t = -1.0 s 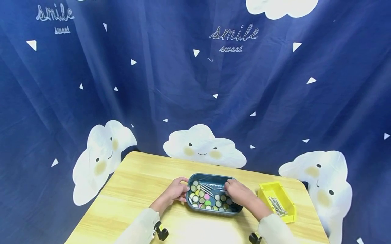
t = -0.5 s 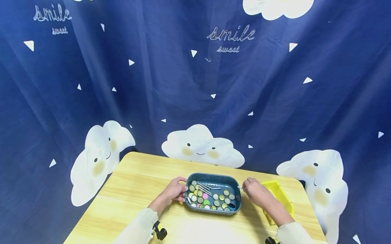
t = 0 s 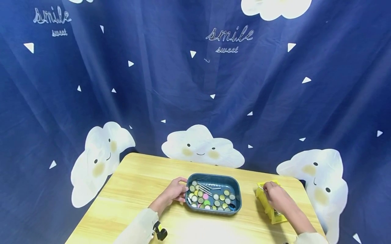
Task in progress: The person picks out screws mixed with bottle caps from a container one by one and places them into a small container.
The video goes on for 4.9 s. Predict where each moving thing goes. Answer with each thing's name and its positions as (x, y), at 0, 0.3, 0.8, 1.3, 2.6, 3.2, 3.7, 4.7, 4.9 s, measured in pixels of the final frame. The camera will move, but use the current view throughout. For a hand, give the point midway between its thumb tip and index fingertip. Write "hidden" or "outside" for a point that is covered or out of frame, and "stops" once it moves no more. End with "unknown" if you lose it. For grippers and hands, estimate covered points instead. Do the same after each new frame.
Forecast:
silver screw: (262, 188) (271, 191) (270, 197) (270, 198) hidden hidden hidden hidden hidden
right hand: (265, 192) (274, 195) (273, 201) (272, 201) (233, 183) (217, 188) (214, 190) (220, 189) (221, 188)

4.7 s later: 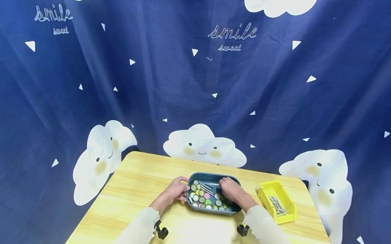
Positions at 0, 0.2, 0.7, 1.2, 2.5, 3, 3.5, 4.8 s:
silver screw: (219, 186) (221, 186) (231, 185) (246, 188) (272, 198) (271, 199) hidden hidden
right hand: (222, 189) (223, 188) (233, 187) (247, 189) (274, 203) (275, 202) (271, 191) (218, 188)

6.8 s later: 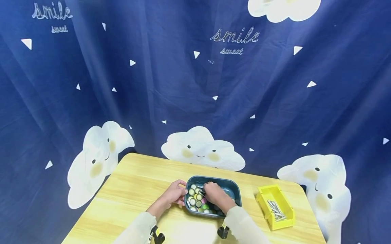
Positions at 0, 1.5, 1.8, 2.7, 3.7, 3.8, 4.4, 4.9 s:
silver screw: (202, 190) (209, 188) (213, 189) (232, 190) (261, 193) (265, 194) (270, 199) (270, 201)
right hand: (206, 195) (215, 194) (219, 194) (238, 193) (264, 198) (267, 198) (273, 203) (273, 205)

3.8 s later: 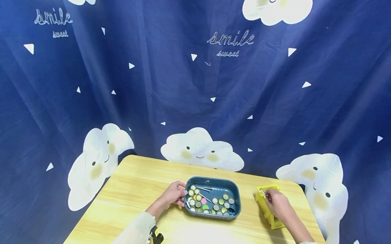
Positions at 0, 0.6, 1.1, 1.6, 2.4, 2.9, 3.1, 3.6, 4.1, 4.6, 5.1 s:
silver screw: (263, 193) (269, 198) (268, 200) (269, 201) hidden hidden hidden hidden hidden hidden hidden
right hand: (266, 198) (271, 203) (271, 204) (271, 204) (263, 190) (249, 185) (240, 185) (219, 187) (207, 191) (203, 195) (201, 199)

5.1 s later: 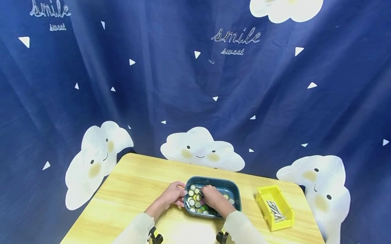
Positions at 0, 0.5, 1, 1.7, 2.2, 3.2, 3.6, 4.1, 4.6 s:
silver screw: (202, 194) (201, 193) (201, 191) (208, 189) (225, 190) (252, 192) (262, 194) (270, 200) (270, 202)
right hand: (202, 199) (201, 199) (204, 195) (212, 194) (229, 194) (253, 197) (263, 199) (271, 203) (272, 206)

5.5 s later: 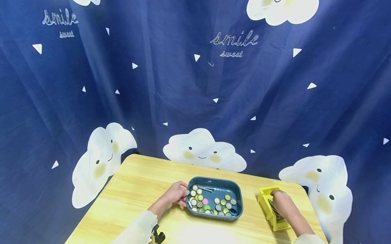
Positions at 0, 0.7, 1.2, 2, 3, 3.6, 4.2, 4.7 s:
silver screw: (206, 190) (206, 190) (206, 190) (206, 190) (202, 188) (203, 189) (214, 188) (232, 185)
right hand: (273, 198) (260, 189) (244, 185) (217, 187) (204, 191) (206, 193) (216, 192) (236, 190)

